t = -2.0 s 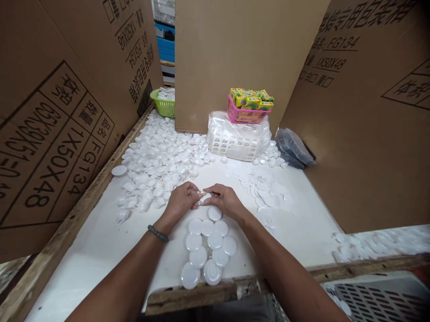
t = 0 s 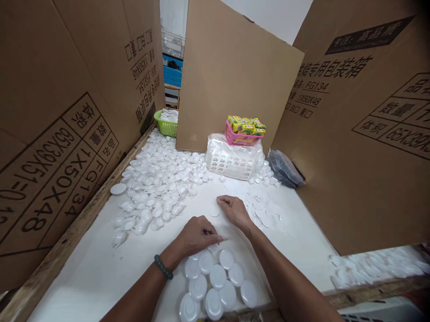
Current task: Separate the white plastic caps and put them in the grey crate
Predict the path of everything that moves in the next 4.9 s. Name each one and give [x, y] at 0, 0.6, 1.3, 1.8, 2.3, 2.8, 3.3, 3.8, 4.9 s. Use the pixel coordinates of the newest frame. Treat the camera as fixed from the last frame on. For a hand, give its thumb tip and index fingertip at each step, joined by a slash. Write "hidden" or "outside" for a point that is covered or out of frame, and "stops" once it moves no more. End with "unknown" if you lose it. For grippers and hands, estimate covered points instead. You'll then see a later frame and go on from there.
left hand: [225, 237]/[220, 242] [208, 224]/[205, 212] [203, 223]/[205, 215] [208, 213]/[202, 211] [206, 214]/[198, 214] [208, 213]/[201, 213] [207, 213]/[200, 214] [208, 213]/[200, 213] [212, 219]/[208, 227]
right hand: [221, 199]/[216, 199] [217, 197]/[216, 200] [213, 217]/[211, 224] [211, 213]/[206, 207] [205, 223]/[204, 216] [207, 221]/[203, 212] [204, 221]/[203, 216] [202, 226]/[203, 218] [209, 197]/[212, 203]

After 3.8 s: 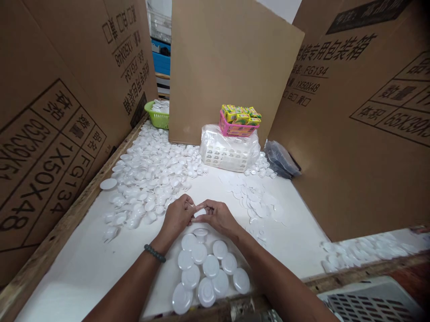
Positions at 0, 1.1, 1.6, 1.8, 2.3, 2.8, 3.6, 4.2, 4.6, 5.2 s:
white plastic cap: [200, 213] hidden hidden hidden [191, 225] stops
white plastic cap: hidden hidden hidden hidden [196, 203] [200, 202] [197, 205] [200, 211] [201, 211] [204, 223]
left hand: [201, 205]/[194, 206] [206, 211]/[202, 220] [203, 209]/[199, 214] [199, 207]/[195, 203] [192, 209]/[195, 205] [199, 204]/[197, 199] [197, 201]/[190, 203] [200, 203]/[195, 204] [203, 208]/[195, 204] [206, 207]/[207, 204]
right hand: [195, 218]/[196, 211] [203, 190]/[206, 196] [191, 190]/[191, 191] [205, 191]/[205, 194] [208, 203]/[205, 209] [205, 200]/[203, 200] [196, 210]/[195, 202] [198, 215]/[196, 205] [200, 216]/[199, 206] [221, 194]/[219, 192]

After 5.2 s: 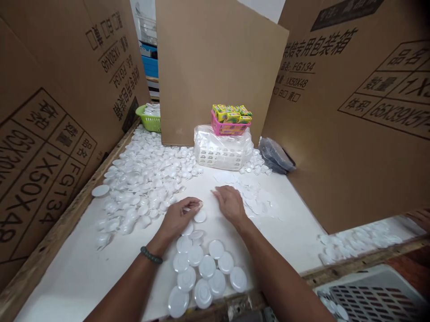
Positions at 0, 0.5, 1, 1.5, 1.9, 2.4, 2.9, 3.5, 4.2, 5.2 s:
white plastic cap: hidden hidden hidden hidden hidden [188, 203] [191, 205] [193, 208] [193, 210] [196, 211]
left hand: [199, 208]/[200, 205] [203, 210]/[202, 217] [192, 208]/[194, 214] [188, 210]/[188, 203] [188, 208]/[186, 202] [188, 208]/[187, 203] [190, 204]/[187, 201] [191, 203]/[184, 203] [193, 203]/[189, 205] [197, 206]/[197, 203]
right hand: [214, 193]/[213, 192] [206, 196]/[203, 192] [201, 194]/[197, 193] [181, 187]/[183, 191] [192, 196]/[192, 201] [195, 202]/[195, 209] [193, 199]/[195, 204] [192, 211]/[190, 203] [192, 211]/[196, 206] [216, 189]/[214, 191]

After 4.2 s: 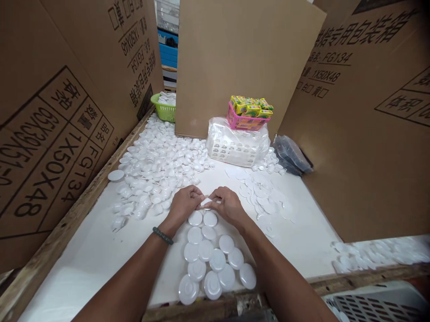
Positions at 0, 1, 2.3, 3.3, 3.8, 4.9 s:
white plastic cap: [206, 202] [210, 204] [209, 211] [209, 211] [209, 211] hidden
white plastic cap: hidden hidden [206, 196] [207, 197] [207, 197] [213, 210]
left hand: [206, 196]/[202, 197] [211, 199]/[211, 196] [208, 201]/[205, 198] [208, 192]/[200, 194] [208, 192]/[201, 195] [218, 202]/[217, 207]
right hand: [205, 203]/[209, 199] [231, 184]/[229, 186] [215, 196]/[212, 200] [208, 201]/[204, 193] [205, 201]/[204, 192] [231, 176]/[227, 173]

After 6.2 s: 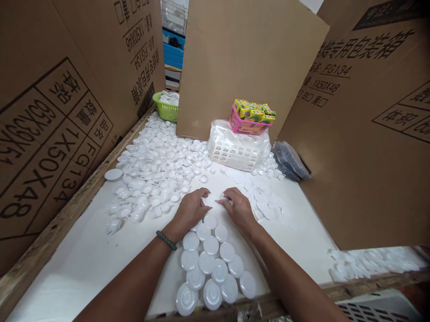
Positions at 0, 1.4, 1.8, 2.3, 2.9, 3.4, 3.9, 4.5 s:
white plastic cap: [209, 200] [208, 203] [209, 202] [210, 206] [214, 212] [213, 218] stops
left hand: [210, 207]/[212, 197] [209, 198]/[201, 197] [210, 197]/[204, 200] [211, 201]/[204, 199] [217, 207]/[218, 209] [208, 202]/[207, 191] [210, 202]/[209, 195] [216, 208]/[220, 199]
right hand: [222, 200]/[222, 200] [207, 207]/[205, 199] [206, 208]/[205, 197] [209, 211]/[208, 200] [233, 179]/[228, 177] [226, 170]/[225, 173] [221, 184]/[218, 186] [224, 185]/[220, 186]

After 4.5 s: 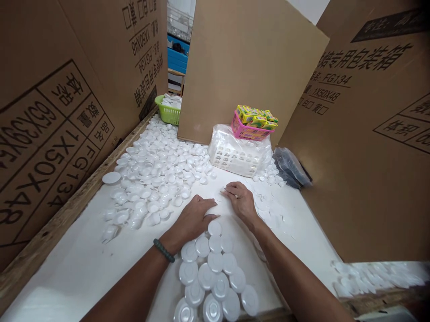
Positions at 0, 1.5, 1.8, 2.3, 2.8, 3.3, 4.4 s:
white plastic cap: hidden [212, 206] [211, 210] [215, 210] [209, 209] [210, 211] [212, 219]
left hand: [216, 215]/[220, 205] [213, 213]/[214, 206] [209, 214]/[212, 207] [216, 208]/[213, 204] [210, 204]/[202, 203] [211, 206]/[203, 205] [214, 212]/[212, 216]
right hand: [224, 190]/[221, 192] [223, 204]/[218, 208] [218, 210]/[217, 217] [220, 202]/[217, 202] [208, 213]/[207, 206] [206, 214]/[211, 205] [235, 197]/[234, 195]

